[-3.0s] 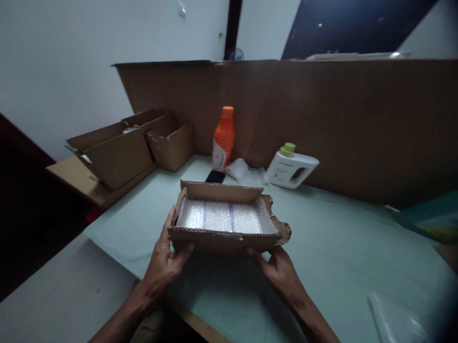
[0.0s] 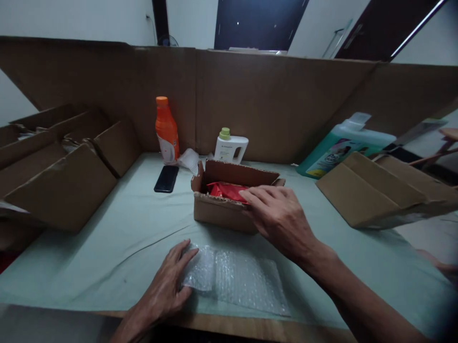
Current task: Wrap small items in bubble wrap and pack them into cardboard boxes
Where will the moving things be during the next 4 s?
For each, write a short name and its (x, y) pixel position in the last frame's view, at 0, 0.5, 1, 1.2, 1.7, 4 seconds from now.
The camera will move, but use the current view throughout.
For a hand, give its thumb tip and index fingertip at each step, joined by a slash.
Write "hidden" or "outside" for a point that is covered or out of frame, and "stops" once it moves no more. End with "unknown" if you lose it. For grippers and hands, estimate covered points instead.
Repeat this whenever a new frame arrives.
cardboard box with red packet: (233, 198) (233, 194) (241, 180) (233, 180) stops
short bubble wrap sheet: (233, 278) (232, 275) (232, 275) (232, 275) (228, 262) (224, 262)
left hand: (183, 286)/(197, 252) (200, 218)/(192, 194) (207, 205)/(204, 186) (197, 244)/(190, 217) (182, 240)/(186, 220) (189, 279)/(193, 261)
right hand: (249, 205)/(241, 197) (283, 222)/(307, 202) (264, 203)/(265, 192) (268, 244)/(266, 234) (256, 233)/(257, 222) (250, 258)/(249, 238)

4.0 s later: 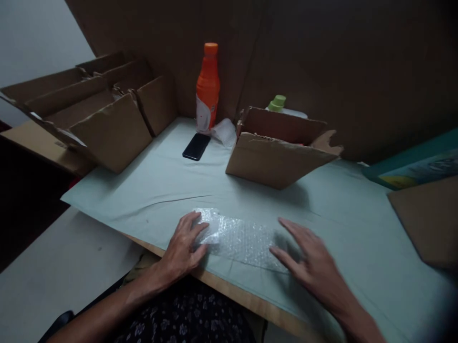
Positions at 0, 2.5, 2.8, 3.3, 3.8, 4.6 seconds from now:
short bubble wrap sheet: (240, 239) (242, 225) (242, 225) (246, 225) (244, 229) (238, 231)
left hand: (201, 241)/(208, 228) (219, 250)/(229, 233) (220, 232)/(224, 207) (224, 234)/(233, 218) (221, 251)/(235, 240) (224, 229)/(229, 214)
right hand: (268, 246)/(272, 228) (300, 283)/(263, 245) (251, 275)/(247, 254) (243, 260)/(241, 262) (244, 254)/(244, 257) (245, 251)/(243, 236)

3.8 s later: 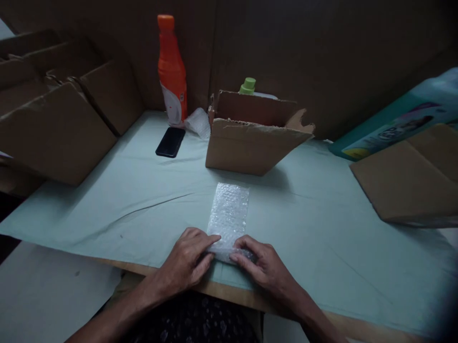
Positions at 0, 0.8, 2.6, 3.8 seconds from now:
cardboard box with red packet: (253, 135) (253, 135) (233, 193) (234, 184)
short bubble wrap sheet: (230, 223) (224, 226) (240, 170) (189, 181)
left hand: (208, 252)/(221, 237) (210, 226)/(212, 210) (175, 204)/(193, 200) (165, 209)/(151, 178)
right hand: (233, 249)/(233, 252) (233, 246)/(230, 231) (266, 171)/(256, 165) (318, 203)/(317, 187)

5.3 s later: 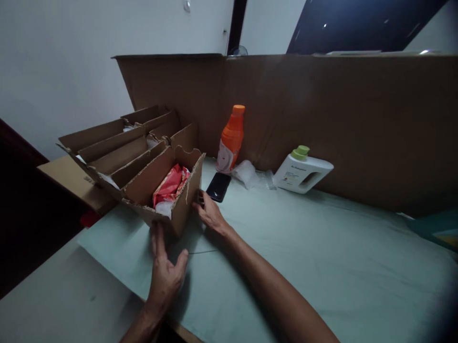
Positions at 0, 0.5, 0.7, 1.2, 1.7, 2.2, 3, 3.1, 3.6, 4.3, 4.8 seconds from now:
cardboard box with red packet: (168, 191) (192, 152) stops
long bubble wrap strip: (244, 172) (244, 172) (244, 172) (244, 172) (293, 198) (308, 299) (301, 299) (313, 289) (303, 299) (289, 289) (294, 294)
small bubble wrap piece: hidden hidden hidden hidden (289, 193) (306, 263) (274, 264) (272, 263) (266, 273) (265, 175) (238, 178)
left hand: (182, 247)/(158, 222) (202, 179)/(184, 167) (198, 185)/(185, 176) (206, 213)/(198, 199) (205, 216)/(200, 201) (252, 245)/(249, 224) (260, 235)/(253, 226) (253, 249)/(242, 239) (235, 259)/(228, 247) (252, 186)/(249, 188) (261, 195)/(259, 186)
right hand: (194, 204)/(193, 190) (198, 215)/(192, 210) (200, 215)/(193, 211) (235, 196)/(229, 192) (326, 204)/(326, 196) outside outside/(402, 341) outside outside (339, 319)/(328, 300) (340, 320)/(329, 300)

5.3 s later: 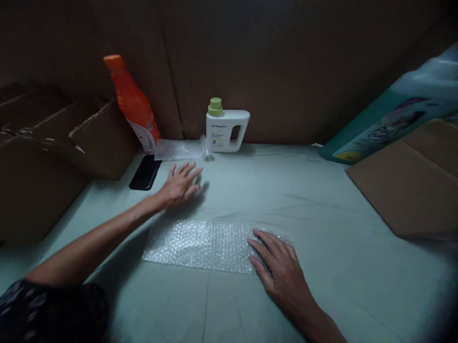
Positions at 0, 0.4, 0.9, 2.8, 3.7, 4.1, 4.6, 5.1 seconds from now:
cardboard box with red and white packet: (409, 181) (409, 181) (409, 181) (409, 181) (253, 181) (252, 184) (217, 167) (187, 161)
long bubble wrap strip: (215, 246) (215, 246) (215, 246) (215, 246) (215, 246) (207, 268) (213, 279) (213, 285)
left hand: (196, 187)/(200, 171) (179, 266)/(192, 244) (179, 259)/(187, 240) (184, 269)/(186, 240) (248, 257)/(233, 208) (220, 256)/(231, 240) (201, 283)/(206, 252) (162, 209)/(155, 185)
right hand: (253, 253)/(247, 241) (237, 260)/(230, 246) (313, 277)/(308, 259) unknown

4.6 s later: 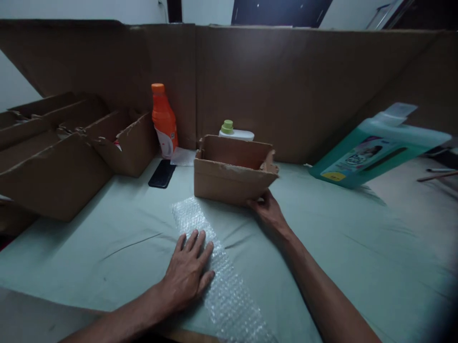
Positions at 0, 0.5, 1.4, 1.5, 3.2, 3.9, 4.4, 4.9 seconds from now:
cardboard box with red and white packet: (233, 171) (214, 164) stops
long bubble wrap strip: (218, 272) (218, 276) (211, 272) (208, 268) (219, 281) (215, 252) (210, 247) (205, 247)
left hand: (210, 270)/(215, 244) (181, 204)/(176, 183) (172, 226)/(177, 207) (169, 231)/(177, 209) (188, 204)/(195, 196) (195, 277)/(203, 251) (187, 280)/(195, 253) (189, 268)/(195, 249)
right hand: (247, 199)/(252, 188) (243, 204)/(244, 194) (236, 297)/(230, 278) (242, 287)/(230, 277) outside/(236, 311) (247, 308)/(245, 268) (226, 290)/(212, 277) (220, 287)/(212, 272)

